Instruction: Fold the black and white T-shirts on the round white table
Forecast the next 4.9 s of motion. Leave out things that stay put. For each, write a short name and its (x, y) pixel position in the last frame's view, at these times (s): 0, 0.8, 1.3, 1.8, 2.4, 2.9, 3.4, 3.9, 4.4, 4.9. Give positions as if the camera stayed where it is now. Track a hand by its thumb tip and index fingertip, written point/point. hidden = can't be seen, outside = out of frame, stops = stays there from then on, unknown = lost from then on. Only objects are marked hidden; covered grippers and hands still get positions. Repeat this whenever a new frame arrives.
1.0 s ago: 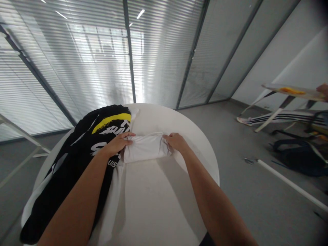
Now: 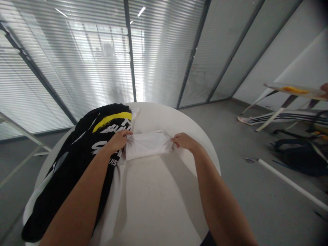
folded white T-shirt: (149, 146) (149, 147) (151, 148) (196, 139) stops
black T-shirt with yellow and white print: (91, 154) (91, 154) (91, 154) (91, 154) (92, 165) (89, 167) (89, 169) (89, 169) (112, 178) (128, 181)
left hand: (126, 141)/(132, 134) (132, 137)/(134, 134) (130, 132)/(133, 130) (128, 140)/(130, 137) (100, 139)/(95, 136) (93, 148)/(92, 144) (101, 145)/(102, 138) (129, 139)/(127, 126) (114, 181)/(116, 168) (106, 227)/(113, 218)
right hand: (171, 139)/(174, 143) (161, 134)/(162, 130) (149, 148)/(145, 138) (186, 133)/(189, 130) (161, 147)/(163, 138) (157, 151)/(158, 142) (157, 151)/(158, 142) (152, 152)/(149, 144) (152, 159)/(147, 148) (189, 152)/(182, 145)

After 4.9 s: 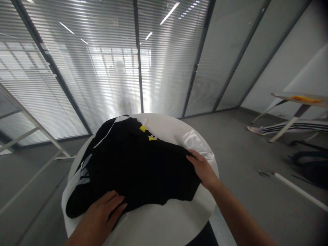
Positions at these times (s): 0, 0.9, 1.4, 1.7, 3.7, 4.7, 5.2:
black T-shirt with yellow and white print: (141, 172) (140, 175) (142, 166) (142, 165) (138, 163) stops
left hand: (124, 206)/(128, 203) (127, 144)/(127, 143) (102, 136)/(100, 136) (125, 136)/(121, 133) (100, 129)/(98, 129) unknown
right hand: (187, 156)/(182, 150) (147, 148)/(144, 144) (181, 129)/(183, 125) (155, 135)/(152, 135) (150, 134)/(150, 130) unknown

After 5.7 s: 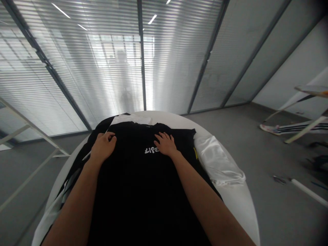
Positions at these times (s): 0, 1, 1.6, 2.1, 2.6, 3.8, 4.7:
black T-shirt with yellow and white print: (143, 184) (151, 184) (153, 184) (153, 184) hidden (150, 184) (148, 186)
left hand: (117, 137)/(117, 133) (132, 147)/(130, 138) stops

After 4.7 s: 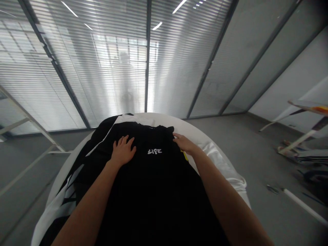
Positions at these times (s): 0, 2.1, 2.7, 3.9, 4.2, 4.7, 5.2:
black T-shirt with yellow and white print: (150, 186) (142, 196) (148, 188) (167, 184) (168, 184) (172, 189) (173, 188)
left hand: (135, 146)/(134, 138) (126, 148)/(122, 144) (138, 143)/(140, 136) (152, 140)/(153, 135) (156, 153)/(160, 145) (158, 192)/(165, 177) outside/(165, 229)
right hand: (174, 140)/(169, 135) (153, 161)/(154, 154) (165, 149)/(161, 145) (179, 154)/(173, 146) (183, 162)/(185, 150) (194, 197)/(185, 189) (171, 207)/(162, 192)

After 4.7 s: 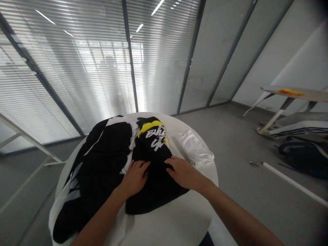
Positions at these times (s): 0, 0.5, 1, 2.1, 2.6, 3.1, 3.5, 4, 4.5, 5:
black T-shirt with yellow and white print: (155, 167) (154, 166) (156, 171) (157, 178) (158, 173) (160, 174) (159, 169) (159, 166) (158, 163) (156, 158)
left hand: (145, 172)/(150, 161) (146, 212)/(151, 195) (141, 213)/(147, 215) (137, 192)/(142, 189) (139, 166)/(141, 159) (143, 134)/(141, 137) (143, 133)/(142, 133) (142, 132)/(141, 128) (142, 128)/(141, 119) (139, 126)/(137, 126)
right hand: (169, 168)/(164, 165) (151, 175)/(145, 168) (168, 155)/(163, 150) (172, 168)/(172, 169) (172, 159)/(169, 153) (161, 133)/(162, 130) (161, 132)/(161, 128) (161, 126)/(161, 119) (163, 122)/(165, 116) (165, 122)/(165, 117)

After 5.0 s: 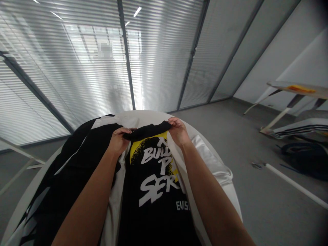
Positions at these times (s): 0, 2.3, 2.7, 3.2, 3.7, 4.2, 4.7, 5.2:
black T-shirt with yellow and white print: (155, 183) (155, 190) (156, 189) (156, 189) (156, 188) (155, 184) (151, 174) (149, 178)
right hand: (168, 128)/(168, 120) (158, 140)/(158, 131) (163, 132)/(164, 135) (163, 133)/(163, 129) (161, 141)/(164, 131) (162, 133)/(162, 132) (168, 128)/(166, 125) (175, 140)/(167, 138)

